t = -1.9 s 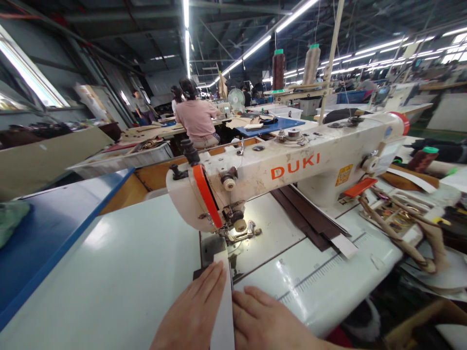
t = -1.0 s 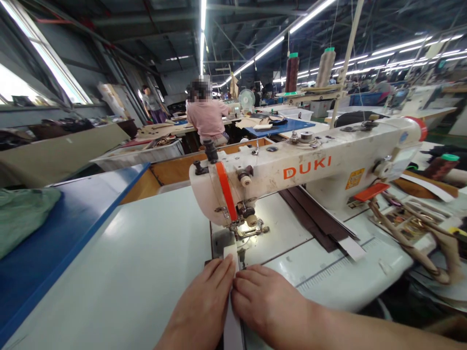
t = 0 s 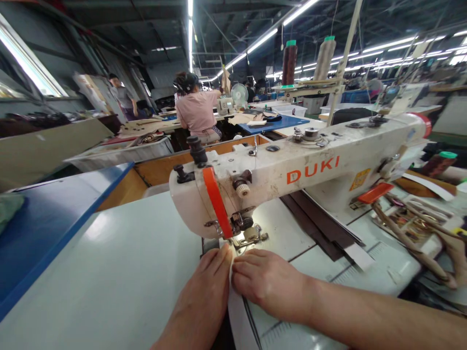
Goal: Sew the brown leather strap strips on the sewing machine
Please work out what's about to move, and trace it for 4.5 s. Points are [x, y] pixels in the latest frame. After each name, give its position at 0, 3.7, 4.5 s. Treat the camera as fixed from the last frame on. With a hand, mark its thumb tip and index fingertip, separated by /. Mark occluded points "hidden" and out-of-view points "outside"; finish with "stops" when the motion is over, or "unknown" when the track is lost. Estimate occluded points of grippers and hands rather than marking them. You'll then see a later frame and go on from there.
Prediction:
right hand: [234, 288]/[240, 288] outside outside

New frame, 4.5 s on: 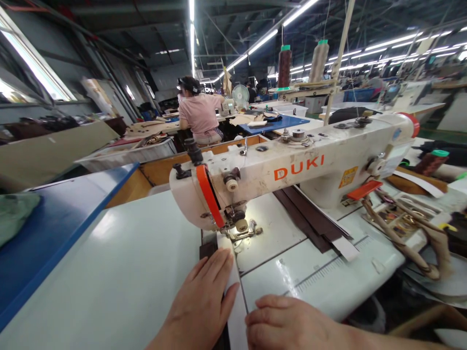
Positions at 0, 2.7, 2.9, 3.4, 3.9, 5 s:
brown zipper tape with white-backed strip: [231, 282] [219, 257] [221, 253] [222, 258] [182, 299] [183, 320]
right hand: outside [243, 279]/[248, 283] [238, 263]/[243, 265] [237, 253]/[242, 259] [241, 259]/[237, 263] outside

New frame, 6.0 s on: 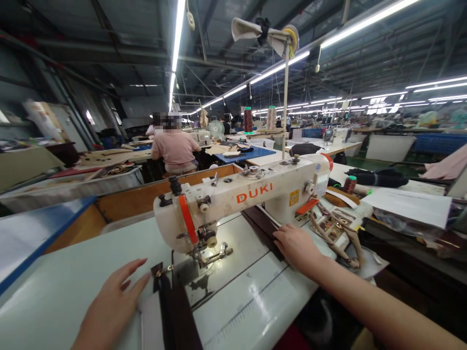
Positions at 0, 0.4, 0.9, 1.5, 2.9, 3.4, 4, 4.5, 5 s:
brown zipper tape with white-backed strip: [169, 316] [175, 334] [161, 338] outside [189, 347] [189, 345] [173, 338] [175, 338] [177, 334]
white-backed brown leather strip: [272, 222] [271, 245] [202, 349] outside outside [172, 348] [142, 313] [182, 345] [187, 338]
left hand: [146, 267]/[146, 264] [154, 318]/[167, 288] outside outside/[168, 327] outside/[181, 319] [169, 318]/[182, 283] [154, 281]/[163, 264] [171, 335]/[190, 306] [173, 330]/[192, 302]
right hand: [276, 240]/[277, 245] [294, 238]/[287, 234] [192, 302]/[191, 303] outside outside unknown

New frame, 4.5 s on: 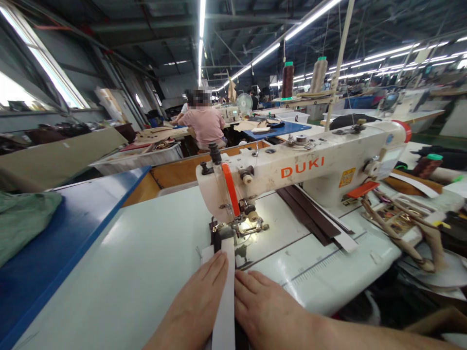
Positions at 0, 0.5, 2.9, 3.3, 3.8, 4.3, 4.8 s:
brown zipper tape with white-backed strip: [220, 290] [221, 287] [216, 270] [219, 289] [218, 293] [225, 277] [229, 279]
white-backed brown leather strip: [226, 297] [230, 292] [229, 278] [230, 292] [229, 297] [236, 280] [242, 285]
left hand: [216, 287]/[231, 266] [219, 284]/[233, 264] [210, 287]/[232, 263] [213, 283]/[233, 263] [219, 283]/[233, 263] [227, 275]/[240, 257] [233, 291]/[244, 268]

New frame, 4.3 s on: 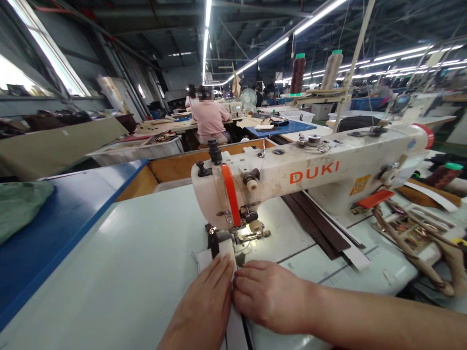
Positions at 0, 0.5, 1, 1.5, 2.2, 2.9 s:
brown zipper tape with white-backed strip: [220, 292] [224, 296] [219, 281] [220, 282] [220, 282] [222, 292]
white-backed brown leather strip: [232, 297] [238, 303] [234, 288] [232, 289] [235, 287] [235, 296]
left hand: [223, 291]/[238, 268] [228, 310]/[242, 282] [225, 302]/[238, 275] [227, 302]/[239, 275] [228, 301]/[236, 269] [228, 301]/[238, 273]
right hand: [235, 306]/[243, 307] [245, 323]/[246, 319] [237, 317]/[245, 314] [237, 316]/[246, 315] [238, 313]/[248, 317] [238, 317]/[244, 313]

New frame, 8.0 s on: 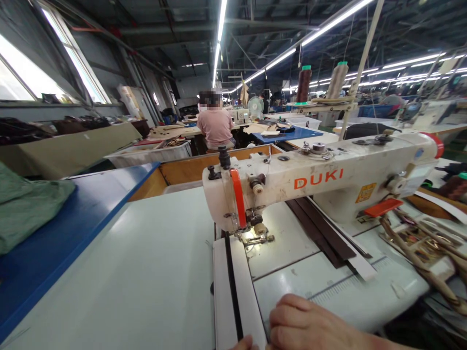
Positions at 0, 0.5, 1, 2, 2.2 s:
brown zipper tape with white-backed strip: [228, 292] [227, 275] [226, 250] [191, 279] [184, 292]
white-backed brown leather strip: [246, 292] [244, 277] [239, 252] [207, 277] [204, 290]
right hand: outside [263, 332]/[274, 331] [253, 271]/[258, 276] [252, 268]/[249, 273] [253, 270]/[248, 273]

